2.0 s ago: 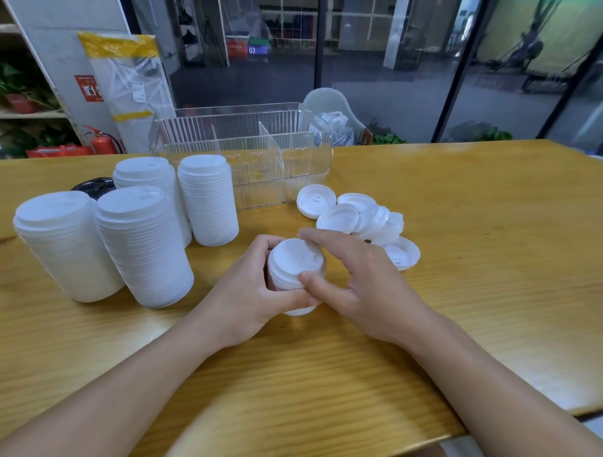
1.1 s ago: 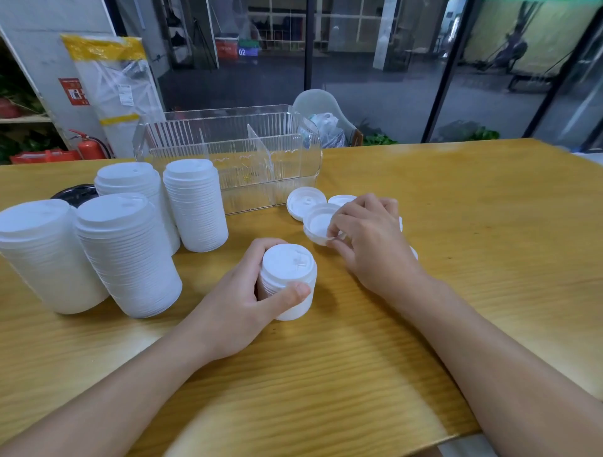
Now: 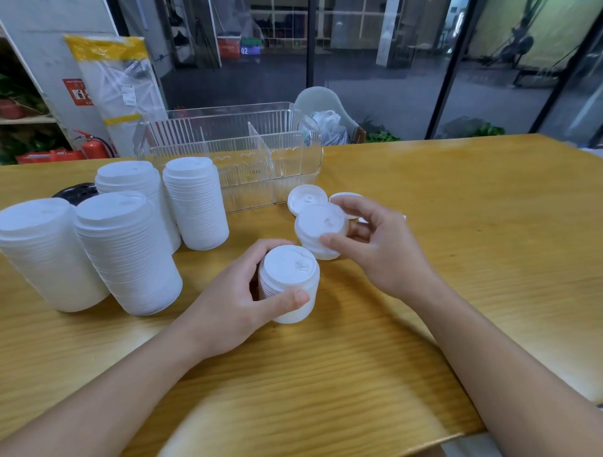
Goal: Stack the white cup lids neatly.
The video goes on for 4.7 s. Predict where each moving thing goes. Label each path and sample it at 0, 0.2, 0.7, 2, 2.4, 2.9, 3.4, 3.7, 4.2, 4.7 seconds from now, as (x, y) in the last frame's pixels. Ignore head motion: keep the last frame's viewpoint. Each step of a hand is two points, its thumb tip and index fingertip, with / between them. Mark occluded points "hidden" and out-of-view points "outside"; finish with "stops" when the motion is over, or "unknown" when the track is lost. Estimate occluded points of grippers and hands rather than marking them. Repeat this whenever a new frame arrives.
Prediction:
white cup lid: (321, 221) (304, 237) (287, 263) (286, 261) (287, 260) hidden hidden hidden hidden hidden
white cup lid: (320, 251) (320, 251) (320, 251) (314, 249) (323, 227) (285, 257) (286, 257) (286, 258) (286, 263) (290, 258)
white cup lid: hidden hidden (342, 234) (342, 234) (342, 234) (342, 234) (344, 236) (334, 239) (314, 233) (313, 222)
left hand: (306, 295)/(299, 253) (308, 301)/(297, 250) (307, 312)/(289, 243) (302, 292)/(293, 247) (303, 294)/(295, 246) (307, 299)/(289, 243) (298, 279)/(289, 241) (299, 280)/(289, 241) (297, 296)/(291, 249) (314, 296)/(291, 247)
right hand: (325, 240)/(333, 205) (326, 248)/(317, 219) (308, 279)/(296, 246) (323, 253)/(316, 231) (329, 237)/(338, 213) (305, 269)/(297, 243) (346, 251)/(348, 240) (337, 249)/(341, 252) (330, 257)/(326, 203) (322, 239)/(321, 214)

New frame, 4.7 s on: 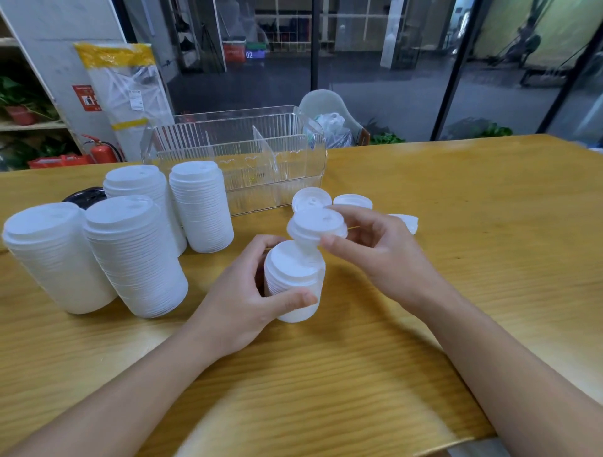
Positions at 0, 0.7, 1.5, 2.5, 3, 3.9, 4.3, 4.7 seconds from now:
stack of white cup lids: (295, 286) (289, 280) (291, 280) (292, 281) (295, 285) (286, 278) stops
white cup lid: (317, 225) (290, 251) (293, 253) (296, 251) (298, 256) hidden hidden hidden
white cup lid: (405, 221) (405, 221) (334, 223) (318, 218) (317, 220) (285, 243) (289, 248) (294, 248)
white cup lid: (413, 253) (413, 253) (342, 253) (343, 243) stops
left hand: (318, 299)/(295, 249) (313, 282)/(291, 240) (311, 281)/(293, 239) (311, 287)/(295, 238) (313, 294)/(301, 243) (304, 285)/(286, 241) (305, 290)/(281, 235) (302, 273)/(290, 237)
right hand: (326, 241)/(325, 217) (317, 258)/(317, 225) (341, 228)/(339, 240) (334, 206)/(329, 212) (317, 211)/(313, 203) (300, 255)/(290, 232) (305, 256)/(292, 230) (333, 239)/(325, 238)

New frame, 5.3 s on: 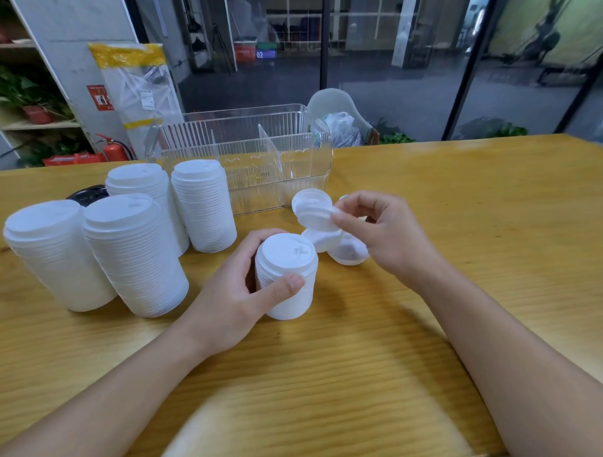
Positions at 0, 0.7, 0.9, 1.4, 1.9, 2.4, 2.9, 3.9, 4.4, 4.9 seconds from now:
stack of white cup lids: (286, 281) (295, 294) (297, 295) (292, 287) (291, 287) (289, 281) (289, 282) (290, 281) (287, 278) (283, 274)
white cup lid: (286, 253) (296, 266) (297, 267) hidden hidden hidden hidden hidden hidden hidden
white cup lid: (320, 218) (315, 225) (315, 226) (297, 249) (294, 254) (289, 252) (290, 252) (289, 252) hidden hidden
white cup lid: (321, 241) (321, 241) (321, 241) (321, 241) (321, 241) (322, 235) (317, 213) (313, 213) (288, 245) (283, 243)
left hand: (300, 279)/(293, 239) (304, 295)/(305, 247) (304, 298)/(305, 247) (307, 295)/(300, 246) (307, 296)/(297, 246) (302, 282)/(296, 242) (301, 282)/(295, 242) (306, 283)/(294, 240) (307, 280)/(292, 238) (298, 269)/(286, 232)
right hand: (337, 216)/(336, 219) (310, 241)/(319, 210) (308, 244)/(314, 209) (304, 261)/(299, 241) (302, 276)/(297, 242) (350, 242)/(331, 228) (334, 217)/(333, 218) (325, 228)/(319, 197) (303, 265)/(297, 230) (339, 269)/(342, 237)

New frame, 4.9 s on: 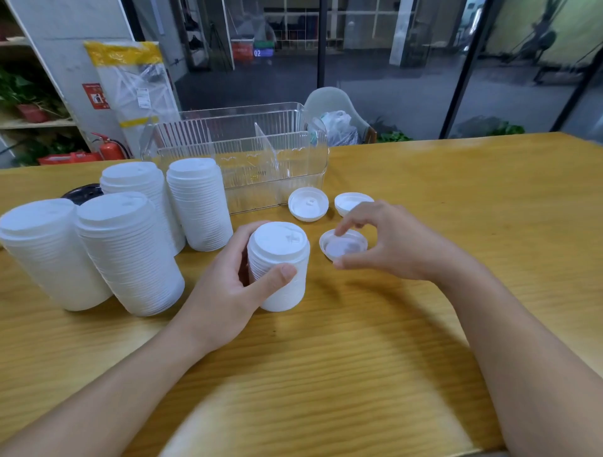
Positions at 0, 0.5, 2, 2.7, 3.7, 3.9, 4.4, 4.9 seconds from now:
white cup lid: (343, 244) (344, 235) (288, 237) (287, 240) stops
white cup lid: (308, 204) (308, 204) (308, 204) (308, 203) (318, 222) (319, 222) (316, 217) (316, 213)
right hand: (335, 266)/(338, 235) (338, 244)/(341, 235) (294, 255)/(295, 225) (321, 233)/(315, 201) (330, 237)/(327, 235) (322, 240)/(332, 238) (336, 209)/(329, 206) (322, 225)/(323, 198)

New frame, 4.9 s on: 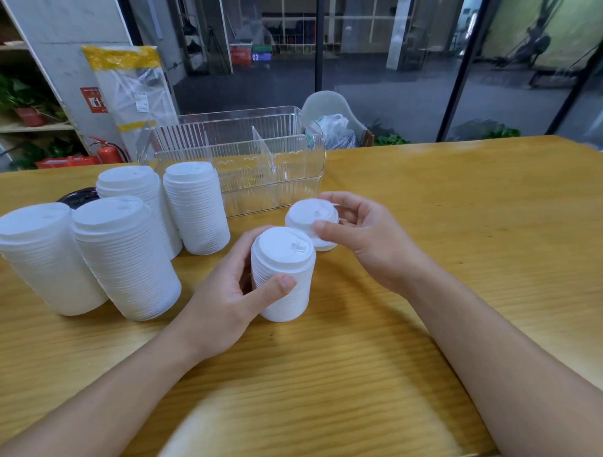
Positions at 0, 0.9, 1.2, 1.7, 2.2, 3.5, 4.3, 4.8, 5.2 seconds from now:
stack of white cup lids: (283, 278) (280, 276) (278, 273) (279, 273) (279, 273) (275, 269) (275, 267) (275, 267) (274, 276)
white cup lid: (312, 217) (283, 242) (279, 240) (279, 240) (279, 240) hidden hidden hidden hidden
white cup lid: (325, 244) (325, 244) (321, 234) (321, 218) (321, 236) (277, 232) (276, 233) (276, 233) (275, 241)
white cup lid: (350, 204) (350, 204) (350, 204) (350, 204) (350, 204) (350, 204) (332, 220) (331, 214) (303, 222)
left hand: (293, 278)/(288, 235) (290, 275)/(274, 218) (285, 264)/(277, 226) (282, 265)/(277, 226) (284, 266)/(278, 227) (287, 264)/(278, 227) (285, 262)/(276, 230) (287, 263)/(277, 230) (283, 276)/(275, 237)
right hand: (318, 228)/(319, 201) (304, 261)/(293, 228) (341, 250)/(329, 230) (337, 218)/(337, 224) (314, 246)/(322, 226) (289, 242)/(289, 221) (337, 230)/(335, 230) (333, 211)/(342, 233) (325, 223)/(326, 208)

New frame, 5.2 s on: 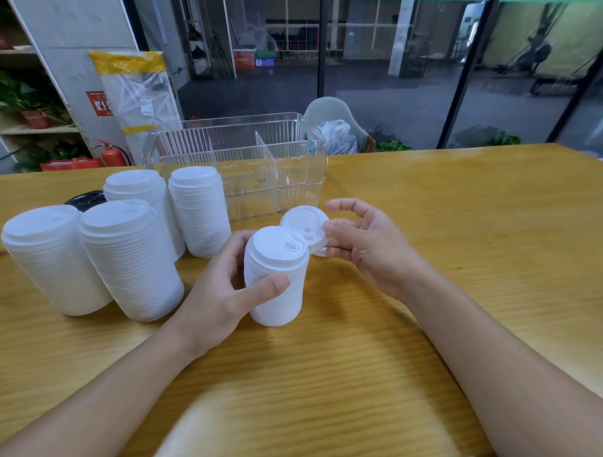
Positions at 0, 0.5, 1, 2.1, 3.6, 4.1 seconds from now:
white cup lid: (305, 227) (305, 226) (280, 243) (277, 246) hidden hidden
white cup lid: (321, 251) (321, 251) (321, 251) (318, 243) (275, 233) (273, 235)
left hand: (285, 279)/(277, 241) (286, 281)/(279, 241) (288, 279)/(282, 238) (287, 274)/(280, 234) (289, 268)/(275, 225) (293, 271)/(273, 227)
right hand: (326, 228)/(327, 213) (308, 238)/(311, 218) (299, 261)/(290, 229) (332, 230)/(331, 214) (290, 246)/(286, 225) (285, 245)/(281, 215)

